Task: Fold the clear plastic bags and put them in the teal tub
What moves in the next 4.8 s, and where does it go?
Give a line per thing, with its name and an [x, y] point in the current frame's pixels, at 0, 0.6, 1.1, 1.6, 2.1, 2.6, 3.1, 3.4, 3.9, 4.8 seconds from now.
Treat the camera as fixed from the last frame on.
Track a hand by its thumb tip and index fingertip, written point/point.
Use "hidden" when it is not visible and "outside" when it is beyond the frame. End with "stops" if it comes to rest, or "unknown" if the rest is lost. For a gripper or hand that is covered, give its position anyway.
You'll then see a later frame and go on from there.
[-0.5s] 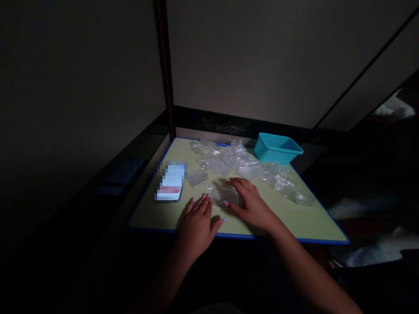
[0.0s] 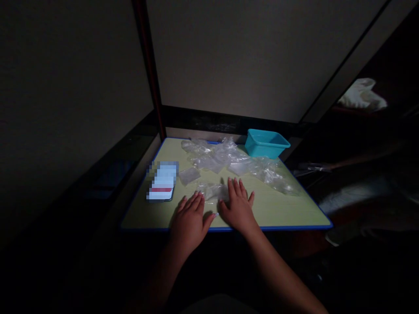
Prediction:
folded clear plastic bag: [211, 192] [212, 192] [213, 192] [214, 193] [214, 193] [214, 191] [211, 188] [211, 187] [208, 187] [224, 192]
left hand: [212, 213]/[206, 197] [212, 213]/[206, 198] [213, 213]/[206, 198] [210, 212]/[206, 198] [212, 215]/[213, 201] [223, 214]/[223, 199] [233, 203]/[234, 196] [233, 201]/[233, 194] [235, 199]/[233, 191] [220, 193]/[221, 180]
right hand: [223, 200]/[230, 179] [229, 204]/[225, 182] [222, 215]/[223, 192] [222, 222]/[220, 201] [221, 222]/[220, 201] [222, 223]/[220, 202] [222, 223]/[221, 206] [222, 222]/[222, 205] [221, 222]/[222, 205] [221, 221]/[221, 200]

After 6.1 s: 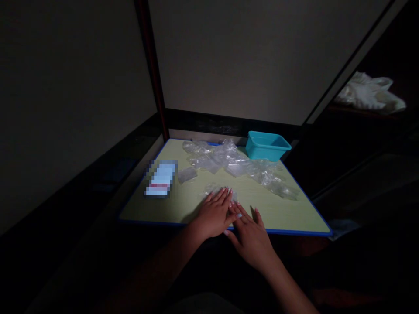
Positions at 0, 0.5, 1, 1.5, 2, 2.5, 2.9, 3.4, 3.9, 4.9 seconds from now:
folded clear plastic bag: [219, 190] [222, 196] [225, 195] [217, 192] [218, 193] [219, 193] [219, 193] [220, 195] [221, 195] [230, 195]
left hand: [238, 214]/[233, 193] [219, 207]/[214, 188] [220, 203]/[221, 187] [210, 196]/[214, 183] [209, 197]/[213, 185] [210, 197]/[214, 185] [210, 197]/[214, 185] [210, 197]/[214, 185] [209, 196]/[213, 184] [234, 208]/[239, 202]
right hand: [227, 231]/[227, 208] [227, 231]/[227, 205] [226, 233]/[228, 204] [219, 206]/[223, 187] [220, 201]/[226, 185] [221, 203]/[231, 186] [223, 203]/[229, 185] [222, 214]/[228, 196] [226, 218]/[231, 197] [227, 222]/[234, 202]

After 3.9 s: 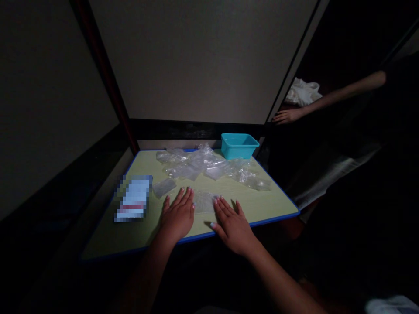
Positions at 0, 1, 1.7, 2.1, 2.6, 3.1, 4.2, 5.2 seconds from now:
left hand: [191, 205]/[194, 192] [217, 211]/[221, 204] [213, 200]/[216, 193] [208, 199]/[213, 188] [226, 209]/[225, 197] [213, 213]/[211, 196] [200, 222]/[205, 208] [201, 222]/[205, 206]
right hand: [211, 224]/[213, 202] [213, 227]/[217, 205] [213, 227]/[216, 204] [214, 227]/[216, 205] [215, 227]/[218, 207] [211, 238]/[217, 205] [217, 194]/[220, 198] [209, 191]/[220, 189]

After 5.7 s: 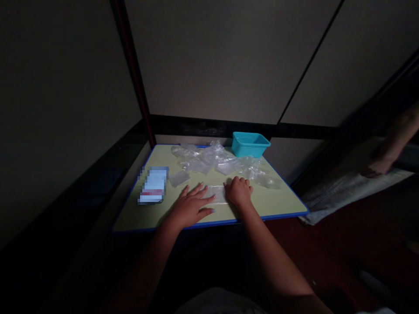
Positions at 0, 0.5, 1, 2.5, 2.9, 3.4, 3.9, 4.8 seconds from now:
right hand: [226, 184]/[233, 183] [231, 184]/[231, 188] [222, 186]/[226, 187] [227, 181]/[234, 179] [225, 187]/[225, 183] stops

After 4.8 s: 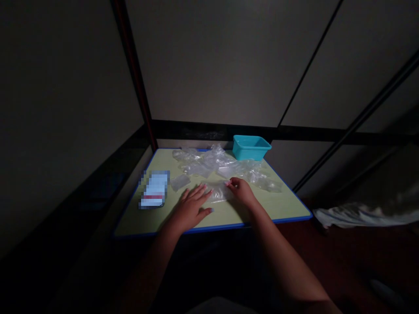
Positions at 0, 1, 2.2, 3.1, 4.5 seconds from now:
folded clear plastic bag: [219, 192] [232, 182] [298, 202] [309, 203] [269, 173]
teal plastic tub: [251, 148] [251, 148] [251, 143] [241, 174] [232, 177]
left hand: [210, 209]/[213, 192] [236, 181]/[234, 182] [241, 138]/[239, 141] [224, 182]/[225, 175] [228, 181]/[213, 167]
right hand: [224, 184]/[227, 189] [237, 168]/[238, 171] [312, 196]/[309, 205] [312, 181]/[307, 187] [250, 159]/[249, 162]

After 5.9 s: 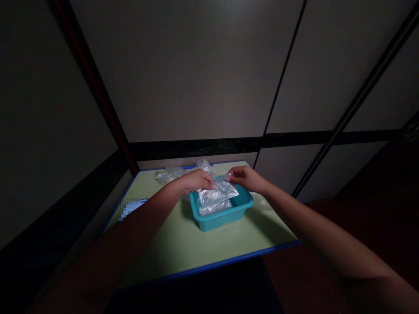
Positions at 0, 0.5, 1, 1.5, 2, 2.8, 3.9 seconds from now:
folded clear plastic bag: [218, 191] [217, 205] [217, 204] [216, 210] [209, 209] [213, 207] [211, 225]
teal plastic tub: [221, 208] [221, 208] [221, 208] [221, 208] [220, 202] [220, 202] [220, 230]
left hand: [215, 190]/[215, 189] [213, 201]/[217, 201] [212, 203]/[213, 204] [208, 209]/[210, 206] [208, 183]/[206, 182] [195, 195]/[187, 200] [181, 223]/[182, 225]
right hand: [224, 180]/[228, 180] [230, 195]/[228, 194] [230, 197]/[229, 196] [230, 205]/[229, 202] [227, 207]/[219, 216] [220, 200]/[208, 208] [257, 224]/[249, 201]

